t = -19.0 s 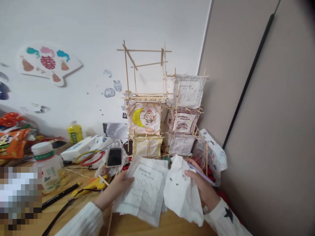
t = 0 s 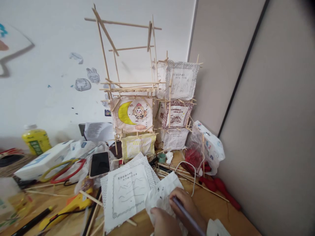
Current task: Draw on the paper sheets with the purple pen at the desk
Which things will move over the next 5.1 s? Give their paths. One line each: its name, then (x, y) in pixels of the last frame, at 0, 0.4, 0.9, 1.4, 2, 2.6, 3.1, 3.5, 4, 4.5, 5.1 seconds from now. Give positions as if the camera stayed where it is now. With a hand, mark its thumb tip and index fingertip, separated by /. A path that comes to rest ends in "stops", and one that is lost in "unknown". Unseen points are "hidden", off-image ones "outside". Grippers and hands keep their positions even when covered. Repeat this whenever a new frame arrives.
purple pen: (187, 215) (184, 199) (177, 190) (172, 193) (170, 197) (171, 192) (171, 193) (171, 191) (170, 192) (171, 194) (171, 195)
crumpled white tissue sheet: (163, 198) (167, 200) (170, 210) (170, 208) (171, 210) (170, 209) (170, 210) (169, 209) (169, 210) stops
left hand: (170, 218)/(170, 212) (163, 219)/(163, 203) (153, 191)/(157, 192) (155, 196)/(158, 192) (157, 199)/(161, 190) (156, 198)/(160, 189) (156, 198)/(160, 189) (157, 198)/(160, 188) (156, 198)/(160, 188) (157, 198)/(161, 188) (157, 198)/(161, 191)
right hand: (170, 200)/(170, 203) (168, 200)/(168, 201) (161, 193)/(168, 197) (161, 198)/(166, 202) (159, 201)/(165, 205) (158, 200)/(164, 200) (160, 201)/(165, 202) (160, 201)/(165, 202) (160, 201)/(166, 202) stops

